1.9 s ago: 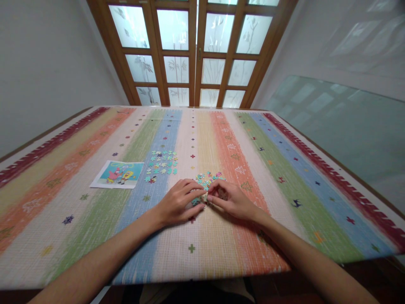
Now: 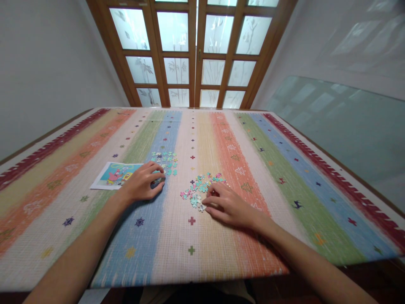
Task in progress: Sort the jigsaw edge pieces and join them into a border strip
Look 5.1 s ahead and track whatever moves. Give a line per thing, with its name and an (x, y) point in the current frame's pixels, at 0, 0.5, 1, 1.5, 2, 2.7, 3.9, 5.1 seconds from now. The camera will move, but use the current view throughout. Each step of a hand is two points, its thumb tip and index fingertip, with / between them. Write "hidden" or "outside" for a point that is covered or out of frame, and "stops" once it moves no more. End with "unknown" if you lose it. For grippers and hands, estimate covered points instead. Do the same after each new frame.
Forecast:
dark-patterned jigsaw piece: (202, 206) (207, 202) (208, 199) (207, 197) (203, 201) (200, 199) (173, 174) (170, 180)
left hand: (163, 182)/(165, 182) (180, 191)/(186, 188) (198, 209)/(207, 201) (198, 205)/(204, 201) (198, 203)/(202, 204) (199, 206)/(204, 199) (170, 174)/(168, 176) (167, 180)/(167, 181)
right hand: (208, 208)/(205, 208) (213, 202)/(211, 204) (213, 199)/(212, 201) (213, 198)/(211, 198) (208, 204)/(206, 205) (216, 192)/(217, 196) (224, 193)/(228, 199) (224, 192)/(225, 197)

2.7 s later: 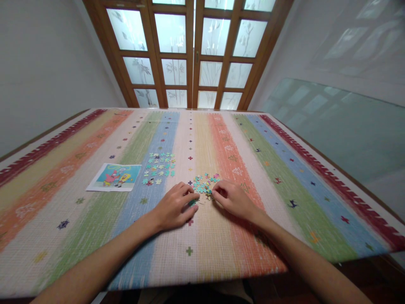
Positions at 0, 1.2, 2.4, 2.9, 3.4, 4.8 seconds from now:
dark-patterned jigsaw piece: (198, 199) (171, 175) (168, 181) (167, 181) hidden (166, 181)
left hand: (197, 206)/(202, 200) (167, 175)/(166, 177) (165, 181)/(165, 182) (165, 182)/(165, 183) (183, 196)/(189, 192) (191, 207)/(194, 207)
right hand: (214, 193)/(215, 197) (221, 193)/(225, 199) (222, 193)/(222, 198) (222, 191)/(222, 194) (212, 197)/(206, 197) (206, 206)/(199, 204)

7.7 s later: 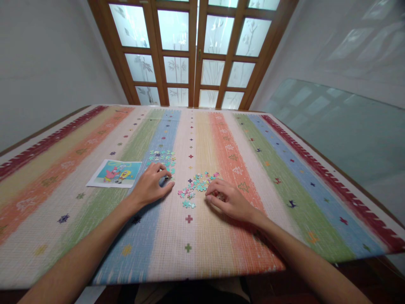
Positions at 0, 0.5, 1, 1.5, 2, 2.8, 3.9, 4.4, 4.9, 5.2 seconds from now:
left hand: (172, 182)/(170, 179) (174, 183)/(174, 180) (185, 191)/(186, 192) (187, 191)/(191, 187) (178, 191)/(189, 186) (184, 198)/(189, 190) (186, 200)/(183, 195) (187, 197)/(191, 189) (194, 198)/(198, 183) (195, 198)/(201, 181)
right hand: (209, 197)/(209, 200) (209, 197)/(207, 199) (203, 204)/(193, 197) (204, 203)/(193, 195) (209, 194)/(203, 192) (212, 195)/(207, 196) (208, 199)/(201, 194) (206, 201)/(199, 197) (211, 190)/(207, 177) (216, 185)/(213, 166)

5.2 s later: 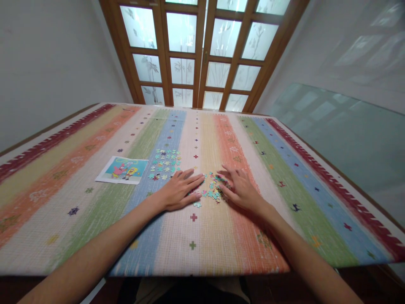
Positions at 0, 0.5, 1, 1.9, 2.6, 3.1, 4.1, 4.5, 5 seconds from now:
left hand: (200, 198)/(206, 181) (199, 195)/(204, 182) (196, 194)/(199, 185) (187, 196)/(185, 192) (189, 194)/(189, 195) (192, 194)/(194, 193) (154, 184)/(157, 181) (148, 185)/(150, 186) (153, 186)/(155, 186)
right hand: (220, 186)/(219, 167) (223, 186)/(219, 168) (221, 190)/(216, 169) (234, 185)/(229, 188) (220, 185)/(214, 182) (220, 185)/(221, 185) (217, 193)/(216, 195) (215, 193)/(216, 196) (226, 182)/(222, 180)

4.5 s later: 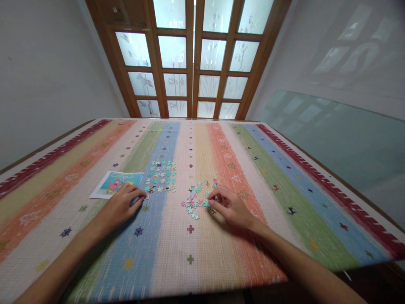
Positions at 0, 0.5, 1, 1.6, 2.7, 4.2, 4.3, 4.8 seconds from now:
pile of loose jigsaw pieces: (199, 199) (199, 199) (204, 198) (202, 201) (204, 189) (220, 182) (220, 182) (231, 177)
left hand: (144, 199)/(146, 199) (149, 199)/(151, 199) (181, 220)/(185, 219) (185, 209)/(190, 210) (182, 206)/(182, 213) (183, 207)/(181, 216) stops
right hand: (211, 202)/(211, 205) (221, 190)/(217, 188) (218, 214)/(215, 182) (199, 219)/(199, 183) (198, 195)/(196, 180) (214, 193)/(206, 184) (215, 192)/(206, 183) (232, 176)/(226, 168)

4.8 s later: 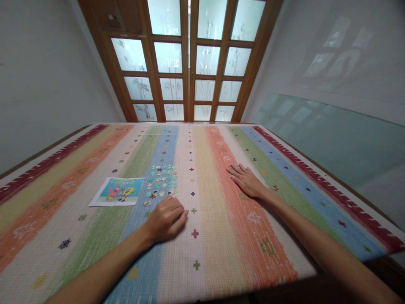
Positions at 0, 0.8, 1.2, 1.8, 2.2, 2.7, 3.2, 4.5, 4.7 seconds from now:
pile of loose jigsaw pieces: (231, 179) (246, 171) stops
left hand: (186, 211)/(184, 221) (182, 210)/(178, 219) (170, 196)/(162, 210) (165, 192)/(156, 208) (162, 191)/(152, 207) (146, 181)/(140, 195) (139, 177)/(139, 181) (149, 165)/(152, 165) (148, 166)/(150, 165)
right hand: (232, 177)/(226, 170) (256, 159)/(246, 161) (270, 161)/(255, 170) (253, 189)/(260, 191) (258, 179)/(260, 184) (259, 175)/(258, 173) (233, 173)/(229, 169) (233, 184)/(228, 181) (234, 183)/(230, 182)

